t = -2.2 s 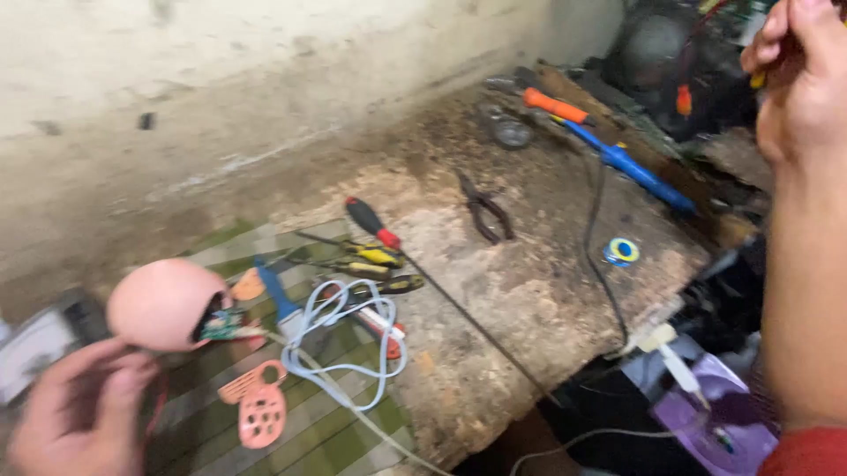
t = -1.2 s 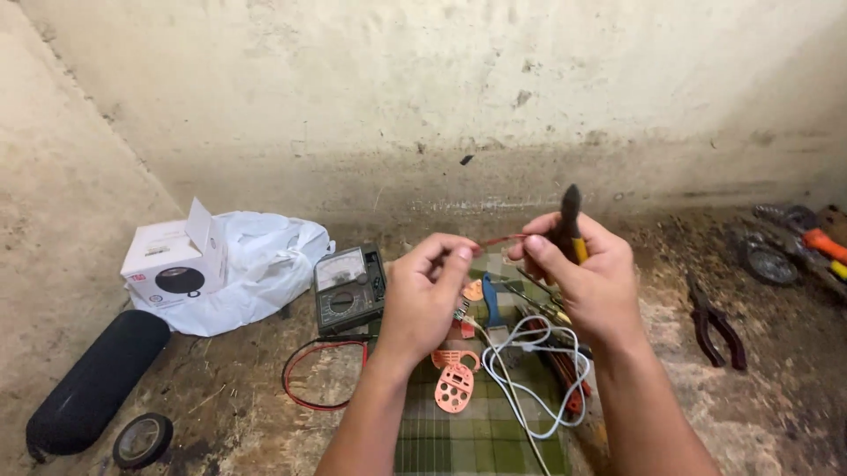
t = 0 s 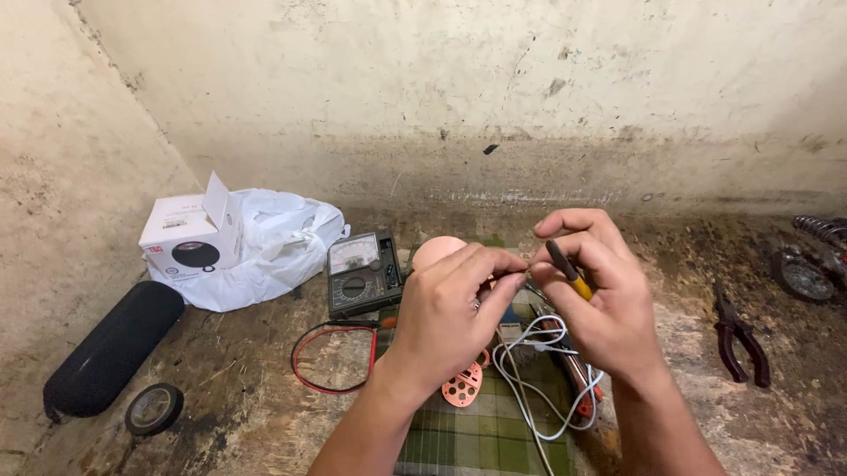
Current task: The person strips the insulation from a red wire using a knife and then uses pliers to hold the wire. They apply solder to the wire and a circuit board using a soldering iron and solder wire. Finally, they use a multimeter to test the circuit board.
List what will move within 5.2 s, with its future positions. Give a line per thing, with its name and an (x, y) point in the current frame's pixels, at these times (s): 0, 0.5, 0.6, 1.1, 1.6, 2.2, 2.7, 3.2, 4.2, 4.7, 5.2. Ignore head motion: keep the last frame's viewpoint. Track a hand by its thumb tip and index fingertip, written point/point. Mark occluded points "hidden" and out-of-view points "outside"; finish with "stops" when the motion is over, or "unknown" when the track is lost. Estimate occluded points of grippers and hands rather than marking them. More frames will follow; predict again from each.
yellow-handled cutting pliers: (569, 271) (602, 251) (595, 255) (577, 263) (568, 265) (573, 249) (520, 268) (505, 256) (491, 276) (492, 279) (496, 281)
short red wire: (521, 272) (529, 272) (528, 273) (513, 252) (512, 252) (506, 252) (483, 211) (498, 212) (483, 231) (483, 226) (473, 233)
left hand: (520, 273)/(524, 267) (505, 273)/(520, 280) (507, 272)/(515, 274) (497, 263)/(496, 263) (497, 263)/(496, 259) (488, 271)/(495, 261) (451, 237)/(469, 217) (462, 233)/(465, 222) (466, 237)/(468, 255) stops
right hand: (538, 265)/(536, 266) (559, 254)/(555, 262) (553, 256)/(550, 263) (541, 242)/(543, 236) (538, 249)/(536, 248) (540, 238)/(533, 249) (496, 267)/(523, 286) (504, 267)/(494, 260) (490, 288)/(501, 295) (487, 288)/(518, 306) (492, 290)/(526, 308)

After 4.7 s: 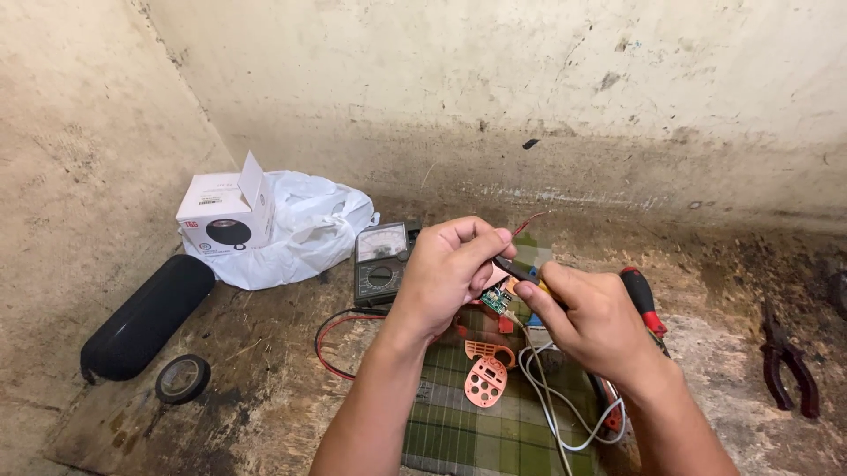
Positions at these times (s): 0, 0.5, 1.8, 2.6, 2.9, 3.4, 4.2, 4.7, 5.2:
yellow-handled cutting pliers: (529, 279) (534, 282) (656, 233) (668, 268) (617, 282) (591, 296) (613, 310) (676, 232) (613, 300)
short red wire: (527, 223) (515, 229) (592, 243) (561, 272) (552, 274) (546, 266) (486, 244) (497, 250) (536, 268)
short red wire strand: hidden hidden hidden hidden hidden hidden hidden (488, 240) (519, 249)
left hand: (507, 234)/(511, 252) (507, 234)/(511, 252) (404, 217)/(400, 222) (533, 260)/(542, 254) (539, 266)/(548, 257) (557, 281)/(552, 272) (478, 247)/(491, 239) (509, 257)/(521, 261) (539, 270)/(548, 270)
right hand: (524, 288)/(556, 310) (529, 291)/(565, 312) (610, 246)/(635, 225) (617, 272)/(620, 256) (575, 284)/(568, 280) (564, 291)/(567, 282) (590, 309)/(586, 313) (655, 223)/(653, 234) (565, 305)/(566, 302)

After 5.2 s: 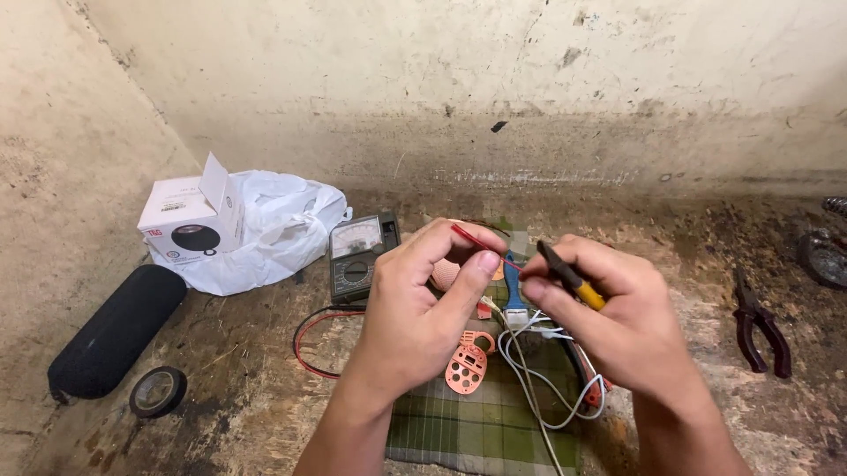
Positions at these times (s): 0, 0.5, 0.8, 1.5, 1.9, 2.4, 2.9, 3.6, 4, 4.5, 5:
yellow-handled cutting pliers: (573, 279) (610, 262) (606, 259) (541, 252) (544, 279) (537, 288) (542, 294) (523, 290) (521, 293) stops
short red wire: (492, 253) (551, 261) (543, 218) (513, 239) (484, 256) (491, 266) (472, 262) (489, 265) stops
short red wire strand: (466, 234) (367, 207) (271, 296) (282, 308) (289, 316) stops
left hand: (491, 255)/(502, 253) (383, 224)/(376, 239) (277, 304)/(258, 312) (502, 244)/(502, 220) (483, 258)/(487, 245) (496, 266)/(494, 262) (481, 262)/(481, 253) (494, 270)/(501, 261) (488, 274)/(497, 267) stops
right hand: (526, 288)/(528, 284) (568, 272)/(562, 260) (572, 250)/(581, 254) (517, 254)/(516, 248) (519, 274)/(520, 272) (525, 290)/(546, 303) (527, 291)/(528, 296) (521, 294)/(521, 297) (517, 296)/(517, 300) (514, 302)/(514, 305) (519, 306)/(519, 312)

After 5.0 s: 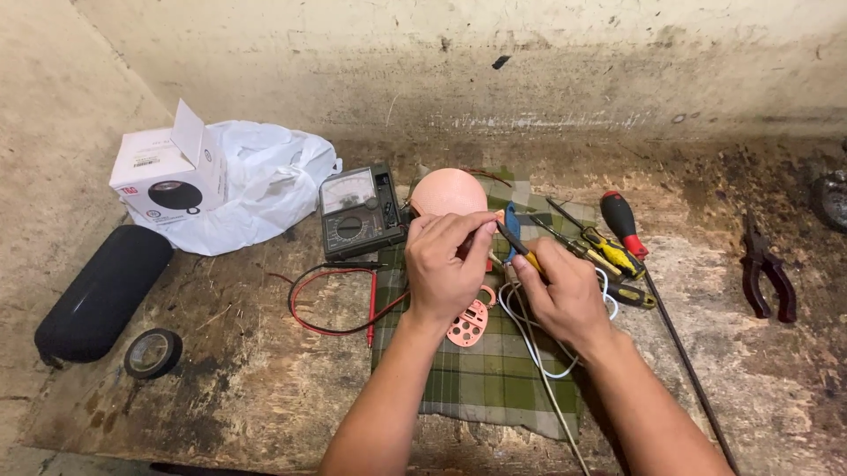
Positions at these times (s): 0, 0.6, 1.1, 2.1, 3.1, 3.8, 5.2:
yellow-handled cutting pliers: (523, 251) (526, 245) (542, 243) (528, 247) (701, 242) stops
short red wire: (492, 222) (497, 222) (498, 218) (498, 219) (515, 235) (529, 250) (523, 258)
left hand: (492, 220)/(497, 220) (496, 227)/(501, 228) (498, 222)/(501, 217) (499, 225)/(500, 220) (516, 237)/(518, 236) (522, 247)/(522, 247) (521, 255)/(522, 251)
right hand: (521, 260)/(521, 266) (531, 254)/(535, 265) (536, 250)/(535, 251) (524, 257)/(531, 261) (601, 214)/(602, 201) (537, 248)/(534, 249) (531, 251)/(533, 257)

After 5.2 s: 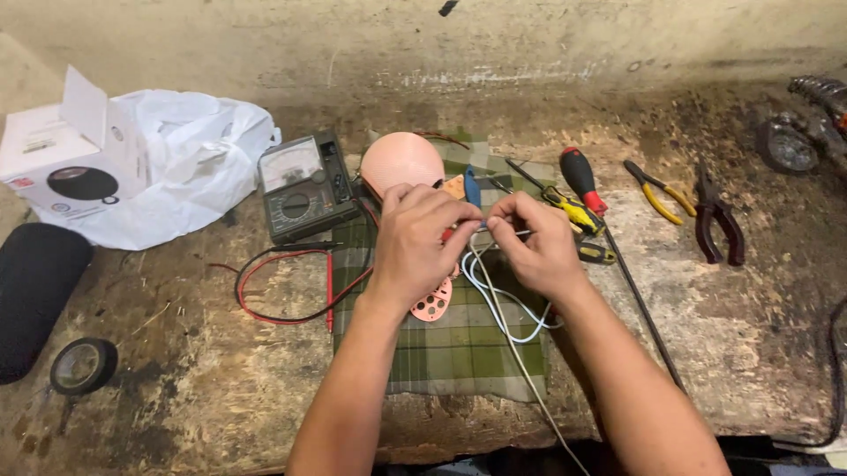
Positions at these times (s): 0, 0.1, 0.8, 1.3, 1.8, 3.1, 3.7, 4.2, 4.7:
blue spool of solder wire: hidden outside outside outside outside (477, 208) (472, 223) (445, 221) (487, 231)
left hand: (479, 223)/(479, 219) (480, 224)/(480, 216) (480, 224)/(481, 219) (480, 223)/(482, 219) (461, 213)/(461, 208) (498, 243)/(474, 186) (499, 244)/(483, 195) (484, 239)/(471, 202) (505, 249)/(510, 217)
right hand: (490, 217)/(492, 223) (490, 214)/(490, 222) (493, 216)/(491, 224) (493, 215)/(490, 220) (540, 186)/(540, 178) (509, 214)/(514, 184) (522, 210)/(520, 198) (541, 212)/(540, 217) (526, 210)/(530, 202)

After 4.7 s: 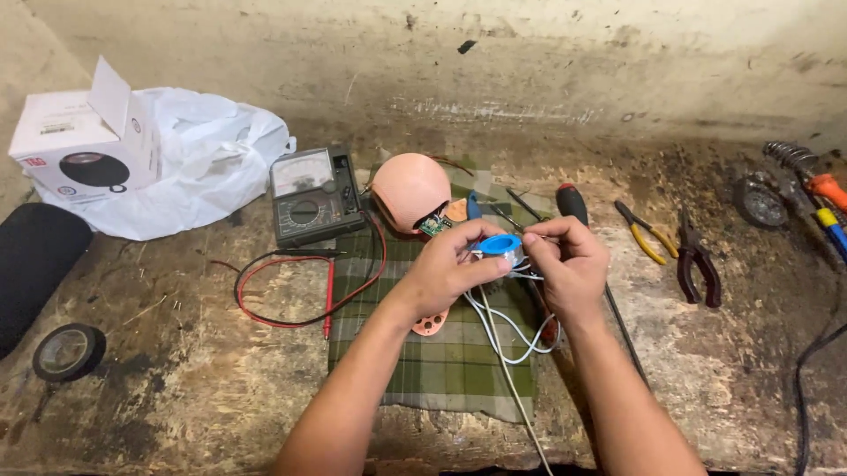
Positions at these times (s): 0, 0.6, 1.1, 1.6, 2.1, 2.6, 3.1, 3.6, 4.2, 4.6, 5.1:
blue spool of solder wire: (498, 249) (455, 256) (475, 240) (509, 245) (502, 248) (479, 236) (441, 231) (406, 217) (311, 226) (337, 218) (337, 218)
left hand: (508, 269)/(514, 240) (472, 269)/(472, 237) (484, 265)/(480, 219) (506, 262)/(509, 226) (516, 252)/(516, 236) (501, 238)/(495, 231) (457, 239)/(451, 209) (428, 225)/(431, 195) (311, 241)/(340, 218) (306, 223)/(307, 195) (254, 256)/(279, 247)
right hand: (527, 236)/(532, 229) (532, 234)/(541, 238) (522, 236)/(526, 217) (515, 235)/(515, 230) (516, 232)/(512, 228) (501, 222)/(494, 217) (474, 216)/(477, 218) (497, 226)/(498, 237) (528, 202)/(508, 219) (562, 185)/(550, 192) outside/(837, 211)

